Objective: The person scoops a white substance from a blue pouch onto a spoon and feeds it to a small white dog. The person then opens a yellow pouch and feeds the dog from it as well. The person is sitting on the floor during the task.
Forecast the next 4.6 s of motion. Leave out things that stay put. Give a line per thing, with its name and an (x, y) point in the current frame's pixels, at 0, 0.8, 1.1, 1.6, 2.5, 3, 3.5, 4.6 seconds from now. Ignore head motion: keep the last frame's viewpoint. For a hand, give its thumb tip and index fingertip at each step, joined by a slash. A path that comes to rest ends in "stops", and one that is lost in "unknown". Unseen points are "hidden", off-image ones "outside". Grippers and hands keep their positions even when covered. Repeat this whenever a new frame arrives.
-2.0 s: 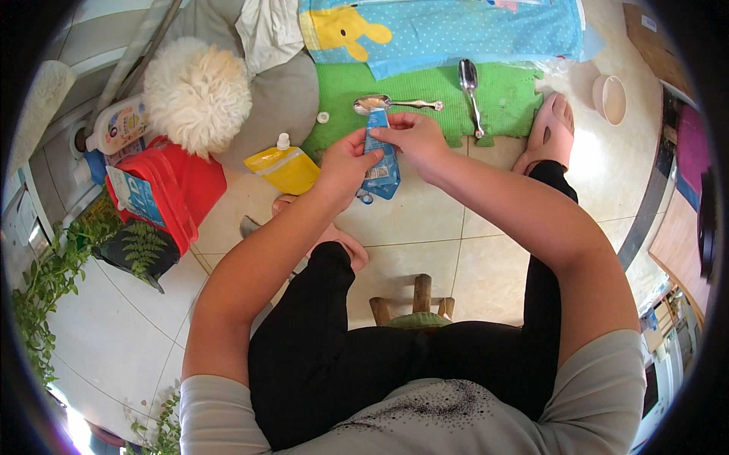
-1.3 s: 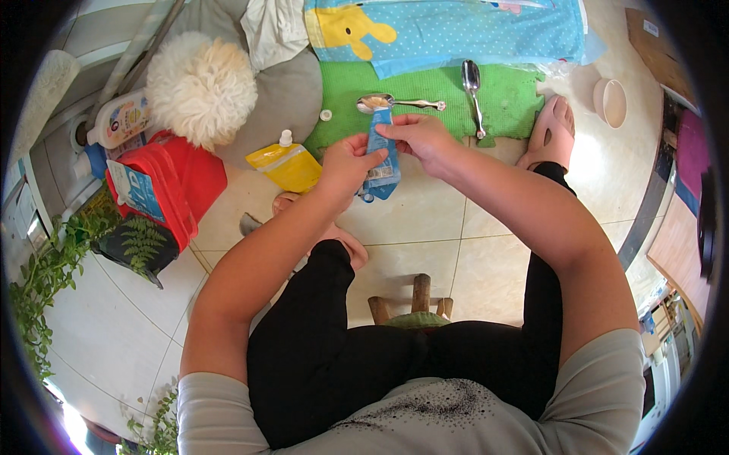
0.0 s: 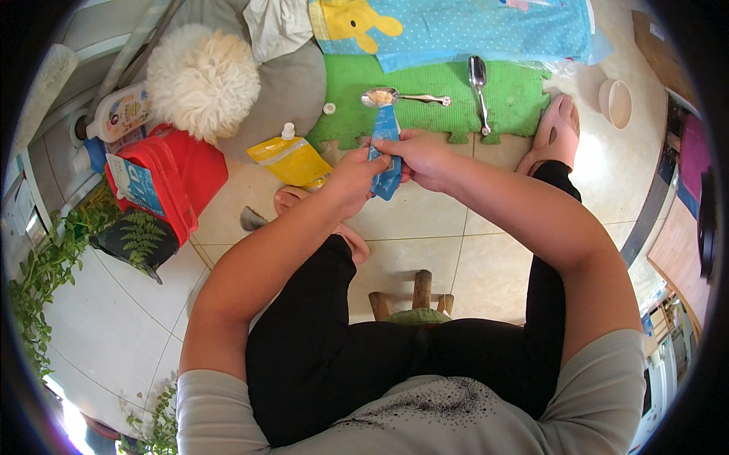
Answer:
blue pouch: (386, 154) (392, 143) (399, 144) (401, 140) (396, 139) (398, 146) (392, 154) (384, 151)
right hand: (378, 142)/(373, 149) (386, 130)/(376, 131) (393, 123)/(382, 124) (393, 114)/(386, 121) (391, 106)/(381, 114) (390, 110)/(384, 117) (388, 105)/(381, 113) (389, 102)/(378, 108)

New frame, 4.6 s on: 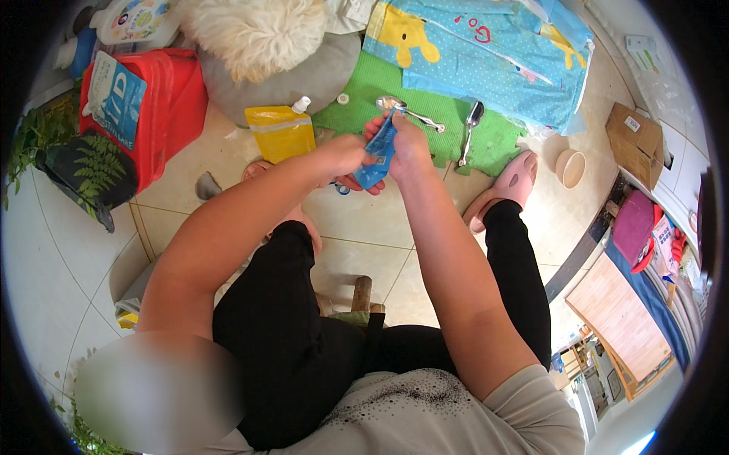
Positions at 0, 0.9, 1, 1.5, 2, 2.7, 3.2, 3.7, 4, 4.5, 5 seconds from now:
blue pouch: (378, 154) (378, 152) (379, 152) (383, 153) (381, 150) (385, 142) (382, 141) (386, 131) stops
left hand: (379, 158)/(380, 170) (365, 154)/(368, 166) (365, 150)/(361, 167) (379, 145)/(359, 160) (376, 145)/(372, 149) (380, 133)/(371, 149) (370, 136)/(366, 150) (376, 136)/(370, 148) (376, 143)/(370, 152) stops
right hand: (397, 113)/(384, 114) (395, 117)/(383, 117) (395, 116)/(382, 116) (398, 117)/(384, 116) (393, 116)/(379, 116) (396, 117)/(381, 114) (377, 129)/(371, 119) (379, 131)/(368, 123) (379, 126)/(371, 124) (381, 119)/(373, 114) (385, 116)/(377, 119)

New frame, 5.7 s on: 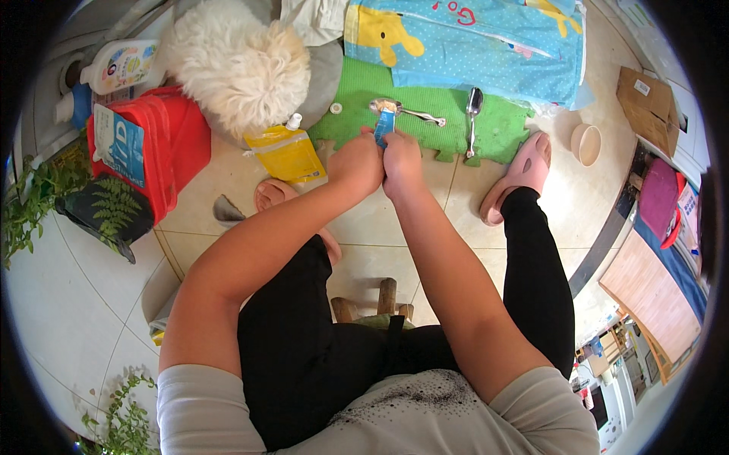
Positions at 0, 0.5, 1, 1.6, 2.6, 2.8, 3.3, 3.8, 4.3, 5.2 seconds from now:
blue pouch: (384, 130) (386, 139) (384, 136) (376, 137) (377, 140) (378, 140) (369, 143) (362, 142) (350, 140) (352, 142)
left hand: (375, 150)/(369, 155) (375, 153)/(367, 150) (375, 149)/(367, 149) (366, 144)/(361, 147) (368, 146)/(361, 150) (369, 146)/(363, 150) (361, 145)/(356, 150) (356, 137)/(351, 144) (342, 152)/(336, 152) (337, 152)/(330, 154)
right hand: (387, 134)/(371, 129) (390, 129)/(379, 133) (389, 117)/(377, 125) (380, 123)/(368, 122) (377, 119)/(370, 122) (380, 116)/(373, 122) (372, 119)/(361, 122) (365, 118)/(353, 119) (357, 128)/(346, 126) (359, 139)/(356, 130)

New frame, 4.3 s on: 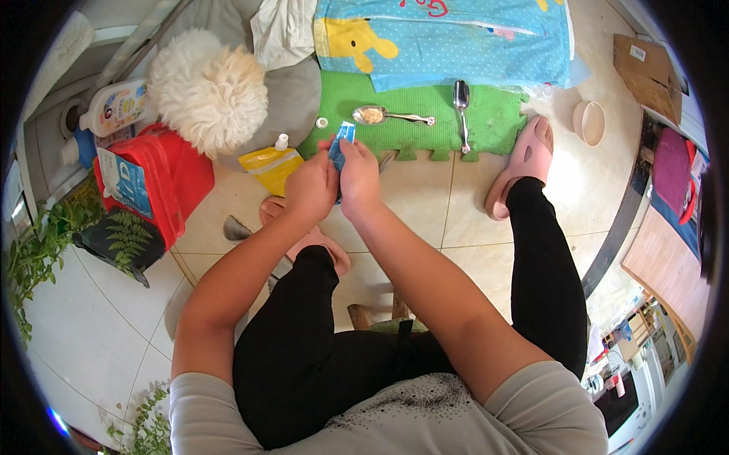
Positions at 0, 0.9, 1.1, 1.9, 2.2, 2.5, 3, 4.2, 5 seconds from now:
blue pouch: (339, 152) (334, 156) (353, 170) (356, 175) (363, 183) (373, 172) (357, 157) (366, 162) (375, 170)
left hand: (332, 165)/(328, 165) (321, 167)/(315, 170) (343, 181)/(336, 169) (359, 193)/(358, 178) (359, 195)/(362, 177) (361, 196)/(363, 181) (348, 183)/(349, 180) (361, 200)/(352, 186) (358, 195)/(358, 191)
right hand: (344, 140)/(334, 139) (342, 152)/(338, 144) (366, 164)/(364, 157) (356, 194)/(380, 172) (369, 198)/(375, 181) (375, 186)/(382, 177) (351, 212)/(361, 192) (372, 202)/(374, 195) (371, 198)/(372, 186)

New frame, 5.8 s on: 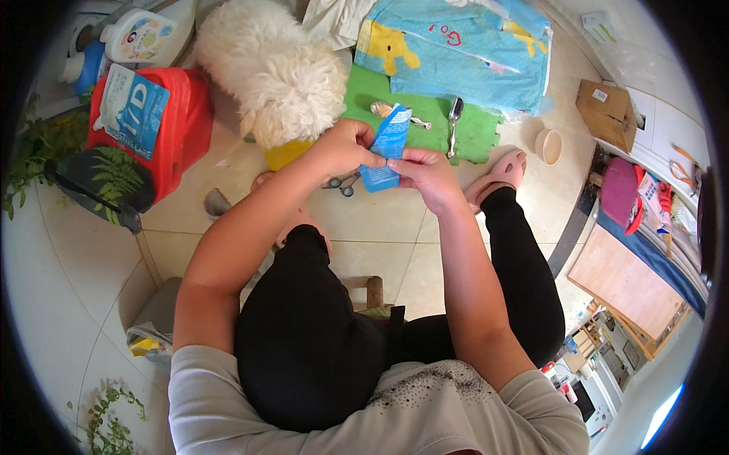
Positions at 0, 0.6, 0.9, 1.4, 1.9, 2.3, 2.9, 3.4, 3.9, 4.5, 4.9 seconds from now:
blue pouch: (386, 150) (379, 140) (380, 143) (379, 145) (381, 151) (381, 152) (376, 150) (373, 151) (370, 154) (374, 158) (372, 152)
left hand: (381, 163)/(371, 154) (379, 147)/(370, 144) (376, 151)/(371, 144) (378, 154)/(370, 146) (381, 152)/(373, 148) (384, 154)/(379, 151) (381, 152)/(376, 149) (377, 148)/(372, 142) (376, 143)/(367, 144) (379, 147)/(369, 141) (380, 133)/(375, 133)
right hand: (392, 161)/(388, 158) (393, 146)/(390, 144) (387, 151)/(385, 143) (394, 150)/(392, 141) (392, 153)/(395, 146) (389, 152)/(389, 139) (388, 141)/(386, 136) (382, 141)/(382, 138) (379, 145)/(378, 141) (386, 140)/(379, 136) (385, 133)/(381, 130)

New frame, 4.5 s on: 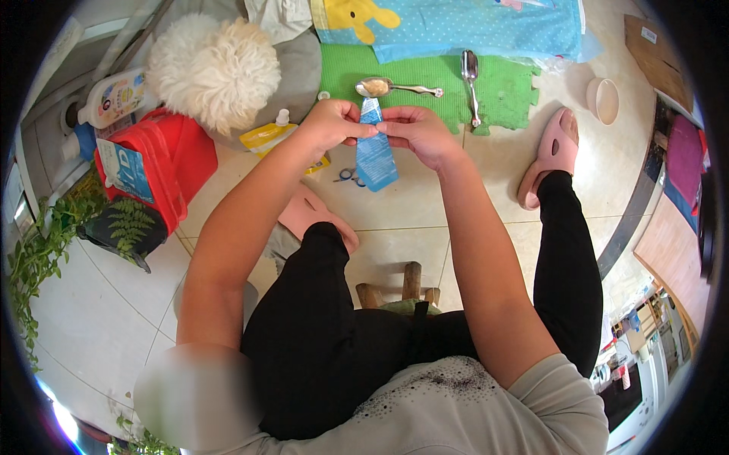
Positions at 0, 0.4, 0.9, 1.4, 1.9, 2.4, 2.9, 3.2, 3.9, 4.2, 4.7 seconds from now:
blue pouch: (374, 146) (372, 138) (368, 137) (367, 137) (362, 139) (363, 142) (361, 143) (356, 144) (368, 144) (364, 144) (350, 140)
left hand: (377, 131)/(367, 126) (376, 115)/(372, 115) (372, 112)/(369, 114) (369, 111)/(367, 113) (363, 103)/(364, 108) (367, 101)/(360, 101) (364, 98)/(357, 100) (361, 95)/(355, 100) (366, 103)/(359, 103) (363, 100)/(357, 101) (357, 100)/(350, 101)
right hand: (382, 123)/(377, 118) (382, 113)/(380, 109) (377, 108)/(374, 108) (375, 105)/(374, 107) (372, 105)/(373, 107) (375, 98)/(372, 105) (373, 95)/(371, 101) (371, 101)/(370, 108) (376, 96)/(373, 100) (373, 96)/(370, 103) (434, 94)/(453, 88)

